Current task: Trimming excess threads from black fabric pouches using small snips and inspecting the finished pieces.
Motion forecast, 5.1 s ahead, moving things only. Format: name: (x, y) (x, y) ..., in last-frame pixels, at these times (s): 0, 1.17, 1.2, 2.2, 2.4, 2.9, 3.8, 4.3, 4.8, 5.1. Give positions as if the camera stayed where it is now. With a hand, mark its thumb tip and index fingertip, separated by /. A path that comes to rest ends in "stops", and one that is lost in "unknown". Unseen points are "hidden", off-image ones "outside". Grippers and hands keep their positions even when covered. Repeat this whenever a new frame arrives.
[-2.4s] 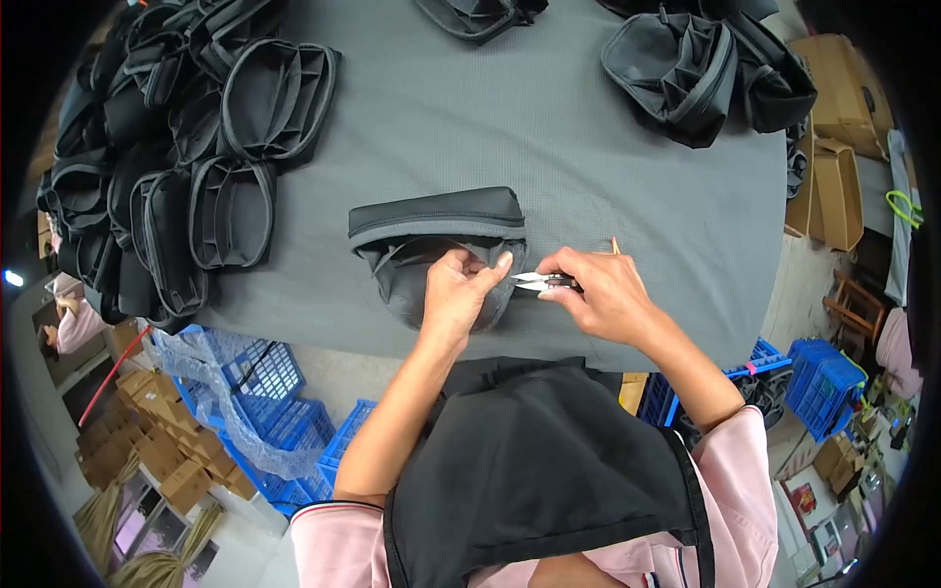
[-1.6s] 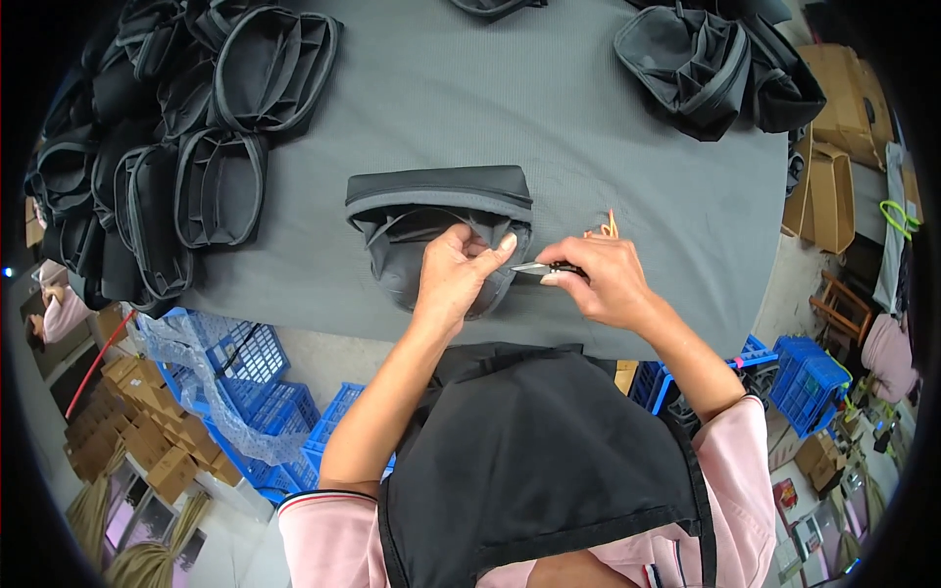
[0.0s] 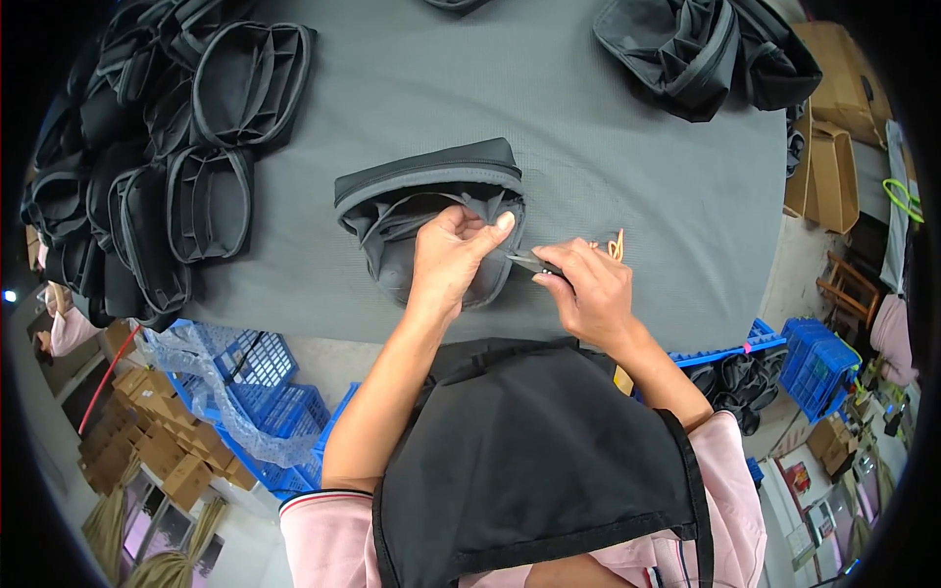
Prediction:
small black thread snips: (540, 266) (518, 260) (515, 260) (557, 287) (541, 286) (541, 302) (539, 309) (535, 305) (528, 301) (541, 298)
black fabric pouch: (429, 220) (426, 257) (420, 258) (434, 269) (443, 298) (437, 312) (447, 309) stops
left hand: (513, 219)/(494, 221) (500, 314)/(493, 304) (499, 315)/(495, 305) (511, 296)/(501, 277) (487, 299)/(494, 306) (483, 320)/(496, 340) (487, 329)/(502, 348) (486, 330)/(504, 337) (483, 326)/(502, 323) (482, 329)/(501, 329)
right hand: (543, 274)/(545, 252) (508, 280)/(506, 268) (502, 279)/(502, 267) (546, 290)/(553, 268) (513, 301)/(508, 285) (533, 315)/(538, 288) (532, 318)/(532, 297) (529, 316)/(528, 294) (520, 314)/(517, 292) (534, 307)/(530, 289)

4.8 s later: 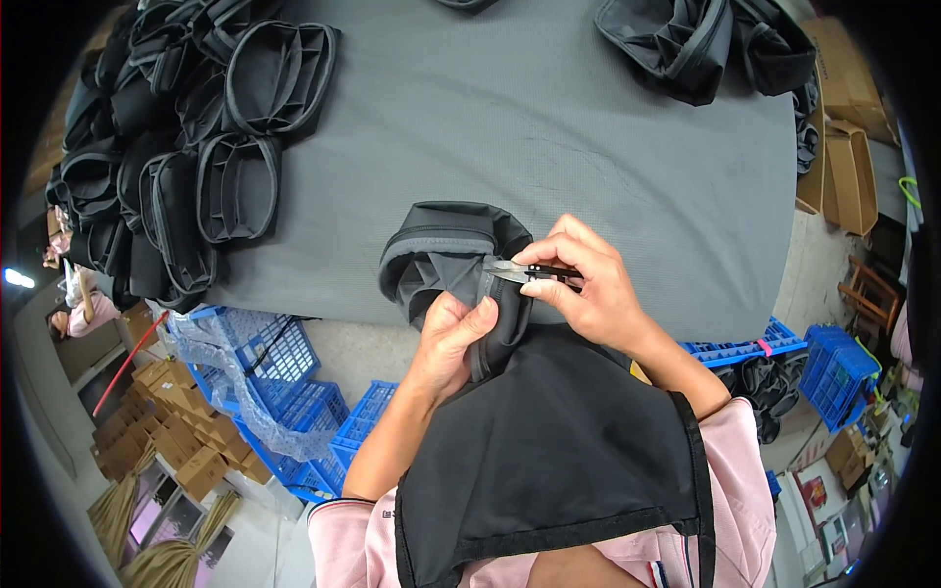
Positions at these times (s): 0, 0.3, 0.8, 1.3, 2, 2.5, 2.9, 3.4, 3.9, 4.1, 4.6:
small black thread snips: (535, 272) (548, 269) (534, 273) (532, 273) (522, 212) (570, 213) (549, 240) (540, 230) (571, 227) (550, 248) (538, 221)
black fabric pouch: (454, 278) (453, 277) (454, 277) (453, 278) (441, 256) (447, 249) (447, 251) (451, 250) (449, 255) (453, 252) (443, 245)
left hand: (490, 294)/(511, 295) (489, 296)/(510, 301) (483, 296)/(504, 305) (486, 292)/(509, 292) (486, 220)/(483, 219) (504, 206)/(480, 202) (503, 208)/(482, 202) (507, 213)/(486, 206) (503, 219)/(482, 226) (521, 281)/(481, 251) (494, 239)/(483, 236)
right hand: (527, 284)/(525, 263) (541, 278)/(537, 261) (529, 287)/(527, 267) (532, 282)/(528, 265) (500, 218)/(508, 207) (544, 224)/(542, 212) (554, 248)/(548, 223) (552, 236)/(542, 220) (556, 242)/(561, 225) (524, 261)/(529, 247) (521, 232)/(523, 225)

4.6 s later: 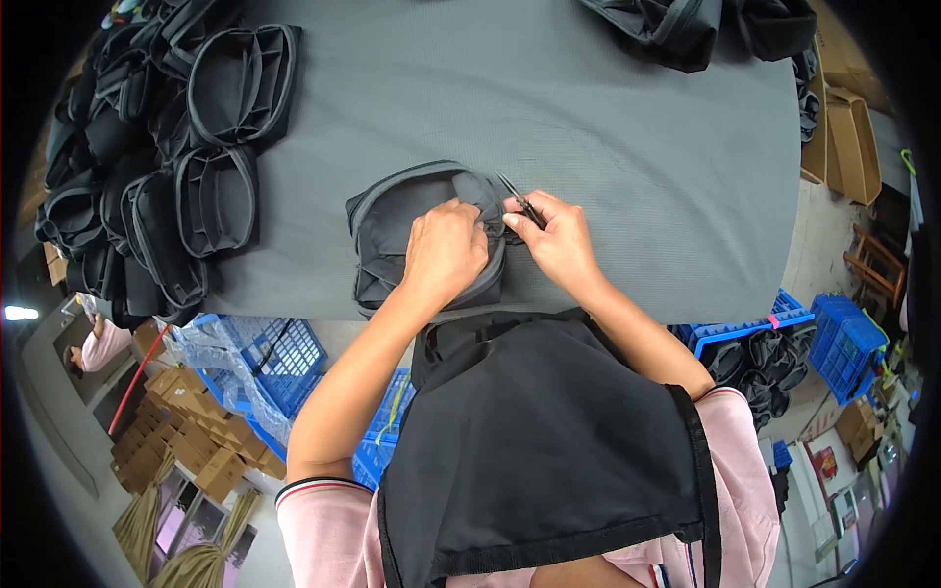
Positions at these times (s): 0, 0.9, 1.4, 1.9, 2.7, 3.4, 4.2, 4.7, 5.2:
small black thread snips: (525, 206) (557, 247) (519, 241) (521, 201) (575, 230) (514, 230) (535, 265) (538, 268) (598, 256)
black fabric pouch: (426, 238) (428, 243) (430, 243) (433, 243) (436, 238) (440, 259) (449, 256) (452, 253) (475, 254)
left hand: (479, 228)/(468, 225) (488, 229)/(481, 228) (486, 228)/(479, 224) (505, 254)/(489, 229) (500, 230)/(484, 202) (505, 268)/(502, 239) (478, 222)/(489, 202) (470, 206)/(483, 198) (357, 216)/(384, 207)
right hand: (508, 219)/(509, 211) (540, 247)/(539, 226) (537, 254)/(531, 230) (488, 218)/(508, 194) (553, 230)/(568, 202) (543, 236)/(532, 216) (537, 276)/(536, 249) (538, 273)/(538, 256) (567, 262)/(572, 234)

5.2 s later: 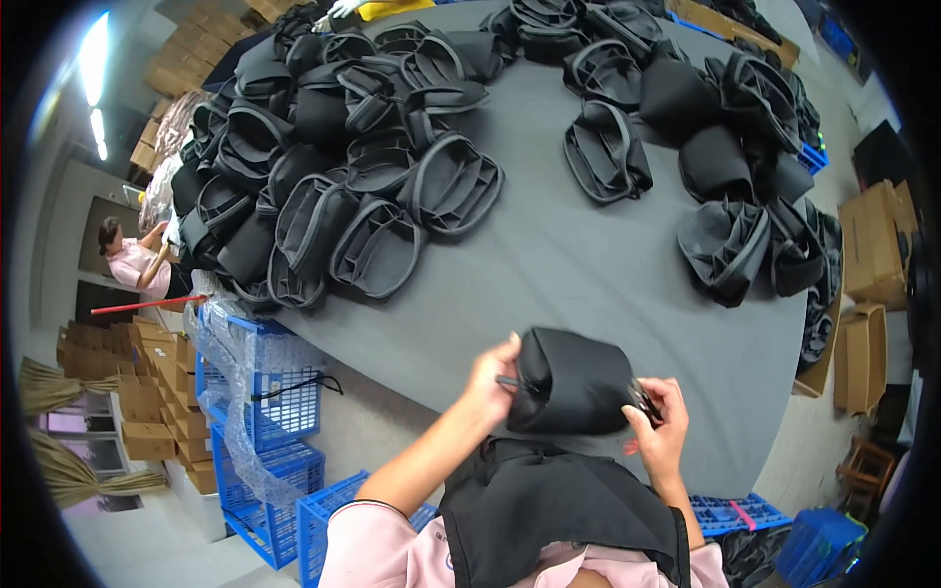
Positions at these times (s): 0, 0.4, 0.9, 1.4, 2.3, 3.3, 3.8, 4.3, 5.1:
small black thread snips: (644, 403) (658, 332) (638, 125) (627, 365) (608, 389) (595, 386) (591, 403) (580, 398) (603, 368)
black fabric pouch: (570, 382) (356, 137) (419, 123) stops
black fabric pouch: (606, 151) (606, 151) (607, 153) (566, 258) (521, 347) (526, 348) (527, 345) (527, 337) (548, 324)
left hand: (497, 328)/(514, 331) (344, 197)/(311, 180) (543, 204)/(542, 190) (572, 317)/(566, 284) (567, 368)/(543, 374) (570, 372)/(546, 375) (578, 360)/(548, 372) (580, 356)/(557, 361) (554, 374)/(548, 354)
right hand: (625, 403)/(633, 386) (638, 318)/(631, 322) (626, 138)/(639, 123) (597, 350)/(604, 342) (587, 393)/(599, 380) (597, 393)/(600, 378) (586, 407)/(591, 393) (581, 403)/(587, 390) (589, 368)/(592, 364)

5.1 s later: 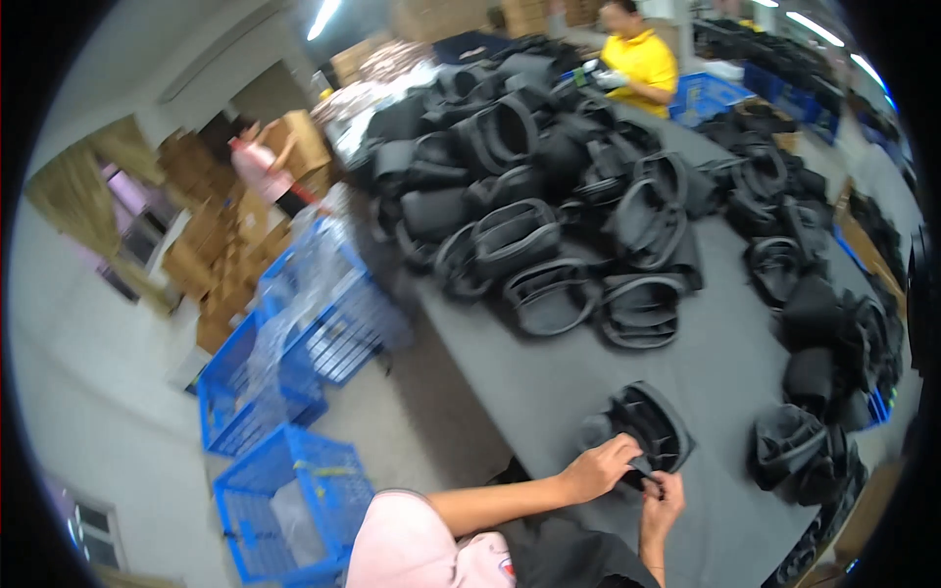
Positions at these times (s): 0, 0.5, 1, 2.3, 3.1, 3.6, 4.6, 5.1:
small black thread snips: (657, 487) (654, 500) (655, 515) (668, 504) (648, 513) (647, 516) (641, 523) (655, 529)
black fabric pouch: (644, 432) (602, 478) (596, 491) (586, 460) (623, 465) (625, 465) (623, 486) (615, 472)
left hand: (628, 470)/(637, 452) (619, 535)/(614, 529) (607, 554)/(612, 545) (622, 505)/(626, 497) (623, 508)/(628, 497) (618, 511)/(626, 499) (610, 510)/(615, 510) (611, 441)/(625, 446)
right hand: (647, 482)/(652, 479) (643, 490)/(645, 509) (640, 501)/(641, 523) (649, 491)/(650, 490) (641, 518)/(654, 503) (641, 520)/(655, 508) (632, 529)/(643, 517) (638, 519)/(660, 507)

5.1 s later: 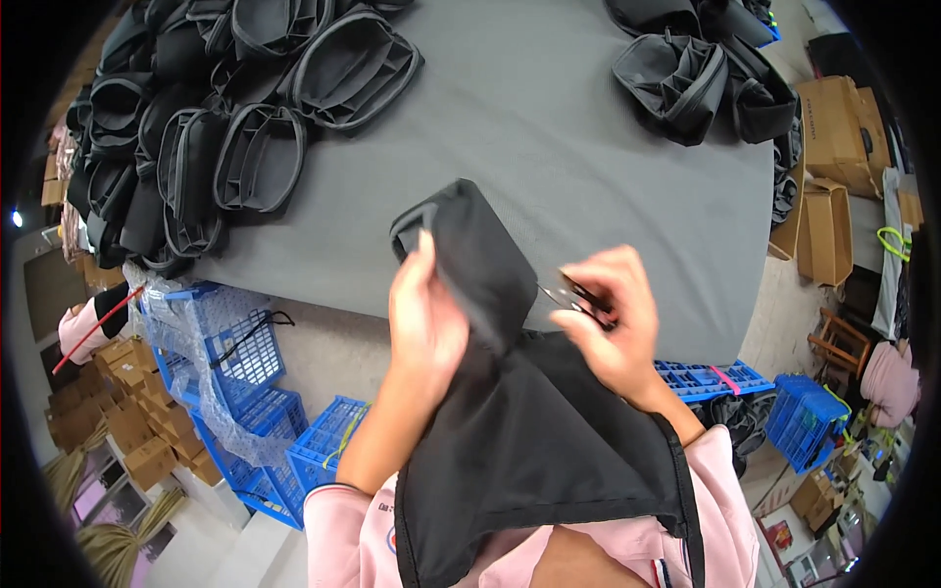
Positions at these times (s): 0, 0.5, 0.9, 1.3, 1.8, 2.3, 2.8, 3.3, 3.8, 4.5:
small black thread snips: (579, 301) (551, 187) (576, 226) (560, 278) (557, 279) (553, 275) (570, 259) (564, 234) (577, 265) (552, 253)
black fabric pouch: (468, 262) (463, 233) (467, 267) (490, 278) (491, 280) (489, 279) (483, 224) (475, 229) stops
left hand: (424, 236)/(452, 222) (522, 226)/(505, 230) (522, 227)/(498, 241) (517, 227)/(510, 239) (515, 230)/(507, 240) (517, 231)/(507, 244) (546, 281)/(511, 234) (523, 249)/(510, 240) (528, 237)/(512, 240) (537, 237)/(518, 238)
right hand: (544, 303)/(561, 269) (525, 207)/(527, 200) (545, 225)/(550, 209) (558, 287)/(565, 259) (554, 290)/(560, 260) (565, 285)/(560, 264) (545, 262)/(554, 255) (544, 244)/(544, 245) (570, 271)/(579, 251) (579, 266)/(575, 257)

